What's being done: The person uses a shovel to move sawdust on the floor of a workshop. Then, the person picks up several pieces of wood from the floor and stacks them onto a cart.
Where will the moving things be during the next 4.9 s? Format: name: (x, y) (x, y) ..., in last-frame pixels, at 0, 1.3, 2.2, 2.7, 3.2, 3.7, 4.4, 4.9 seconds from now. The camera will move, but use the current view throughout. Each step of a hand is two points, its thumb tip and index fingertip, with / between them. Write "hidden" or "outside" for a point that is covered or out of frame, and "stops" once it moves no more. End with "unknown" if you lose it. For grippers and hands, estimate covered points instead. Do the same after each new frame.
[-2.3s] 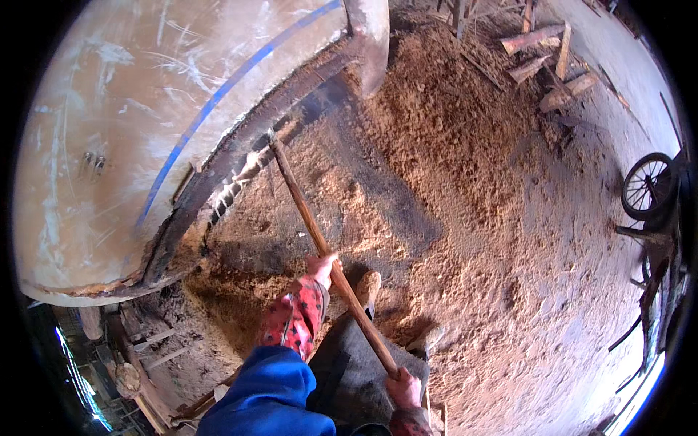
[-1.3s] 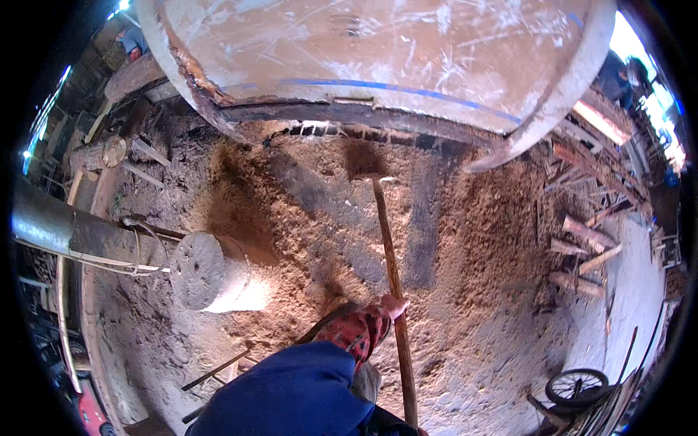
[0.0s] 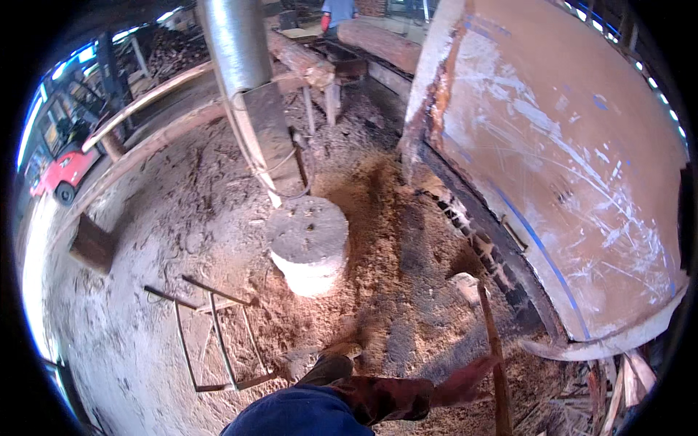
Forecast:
long wooden-handled shovel: (496, 354) (334, 320) (231, 335) (230, 338) (230, 338) (230, 338) (230, 338) hidden
left hand: (489, 392)/(500, 356) (283, 319)/(283, 316) (147, 320)/(154, 323) (223, 348)/(226, 350) (277, 366)/(284, 358) (256, 371)/(253, 371) (306, 393)/(301, 392) (369, 427)/(364, 420)
right hand: outside outside outside outside outside/(336, 435) outside outside outside

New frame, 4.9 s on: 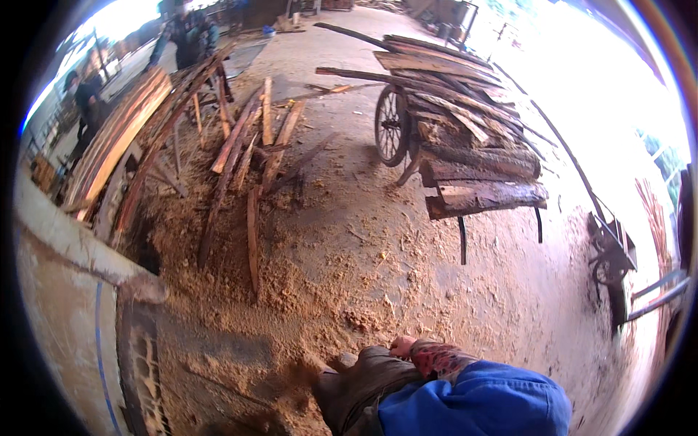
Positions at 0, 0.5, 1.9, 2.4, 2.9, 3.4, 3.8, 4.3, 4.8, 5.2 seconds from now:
left hand: (315, 410)/(317, 411) (271, 399)/(278, 398) (296, 268)/(295, 276) (314, 158)/(314, 161) (332, 130)/(332, 133) (347, 72)/(347, 74) (360, 69)/(359, 72) (376, 71)/(375, 74) (379, 66)/(378, 67) (380, 53)/(379, 56)
right hand: (390, 353)/(391, 354) (381, 351)/(382, 354) (400, 267)/(399, 272) (402, 240)/(401, 248) (397, 140)/(398, 143) (379, 111)/(381, 115) (386, 92)/(387, 95) (407, 80)/(409, 80) (415, 79)/(416, 81) (420, 76)/(423, 77)

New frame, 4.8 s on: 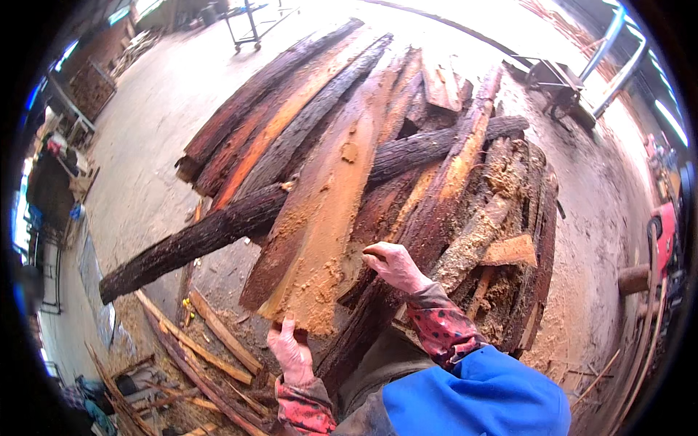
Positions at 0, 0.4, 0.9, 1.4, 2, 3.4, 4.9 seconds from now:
long reddish-brown bark slab: (431, 223) (431, 223) (431, 223) (415, 255) (414, 245) (221, 215) (250, 179)
left hand: (291, 316)/(283, 306) (270, 317)/(264, 303) (288, 330)/(284, 327) (341, 377)/(315, 367) (326, 397)/(295, 387) (165, 320)/(153, 317) (182, 306)/(177, 308)
right hand: (368, 258)/(368, 253) (353, 224)/(357, 214) (440, 211)/(452, 198) (452, 200)/(466, 195) (457, 198)/(459, 192) (296, 156)/(296, 153) (222, 318)/(211, 304)

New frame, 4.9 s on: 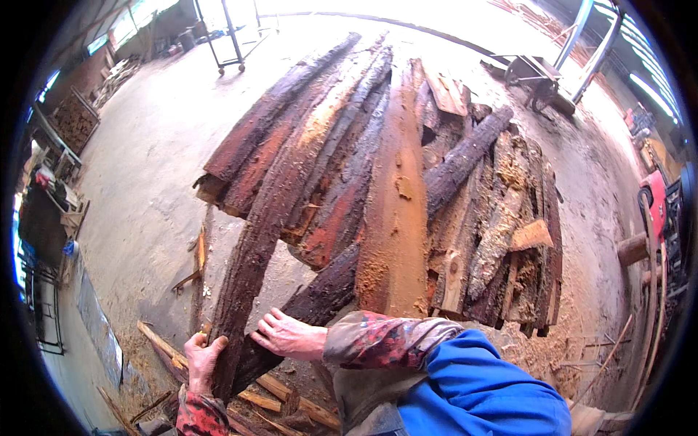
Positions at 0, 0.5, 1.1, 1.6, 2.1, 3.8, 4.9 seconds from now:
long reddish-brown bark slab: (278, 196) (270, 211) (273, 185) stops
wide orange sawn slab: (396, 202) (396, 202) (396, 202) (395, 219) (357, 212) (367, 216) (367, 216)
long dark bark slab: (349, 272) (349, 272) (349, 272) (349, 272) (349, 272) (438, 273) (342, 197)
left hand: (224, 339)/(216, 341) (249, 250)/(238, 256) (269, 271)/(239, 247) (365, 358)/(350, 349) (291, 343)/(278, 336) (345, 435)/(326, 414) (300, 408)/(257, 392)
right hand: (273, 345)/(259, 331) (297, 339)/(263, 327) (284, 337)/(265, 328) (425, 292)/(430, 274) (407, 283)/(400, 276) (404, 356)/(395, 349) (343, 228)/(334, 222)

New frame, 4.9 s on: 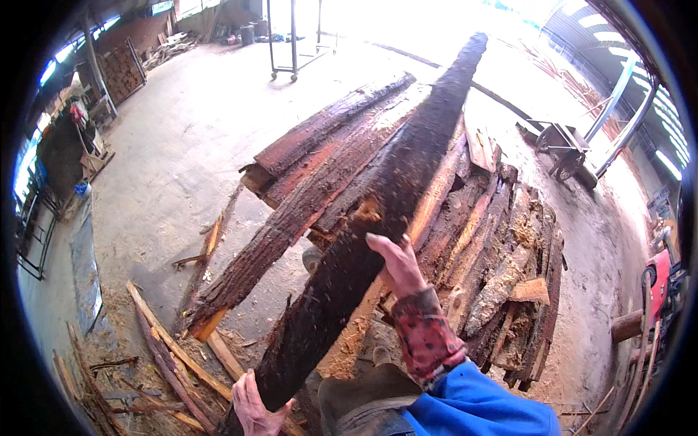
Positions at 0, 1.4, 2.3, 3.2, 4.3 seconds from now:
long dark bark slab: (376, 218) (289, 152) (287, 144) (228, 194) (195, 383)
left hand: (288, 399)/(253, 373) (236, 226)/(224, 198) (268, 178)/(257, 155) (287, 184)/(275, 175) outside
right hand: (376, 241)/(368, 235) (334, 233)/(341, 218) (335, 232)/(340, 219) (356, 218)/(357, 211) (304, 275)/(295, 261)

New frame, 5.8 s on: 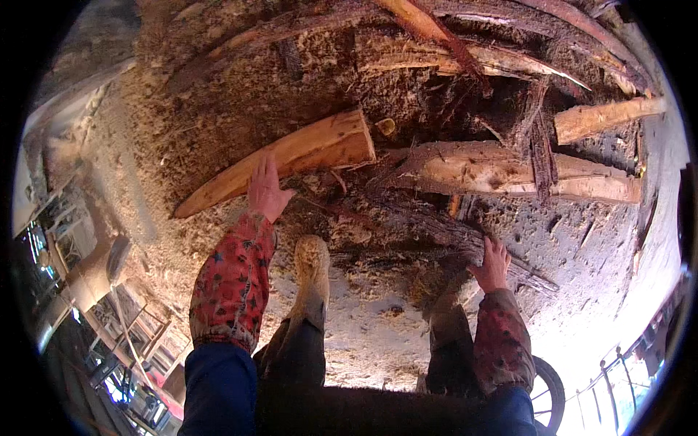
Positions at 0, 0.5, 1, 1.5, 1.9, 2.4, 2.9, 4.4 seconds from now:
thin dark bark strip: (458, 234) (457, 246) (504, 209) (610, 184) outside outside stops
short tapered wood slab: (278, 160) (281, 160) (282, 198) hidden hidden hidden hidden hidden
left hand: (290, 190)/(270, 154) (276, 173)/(273, 138) (255, 246)/(259, 209) unknown
right hand: (472, 267)/(488, 237) (477, 271)/(485, 261) (529, 335)/(538, 327) unknown

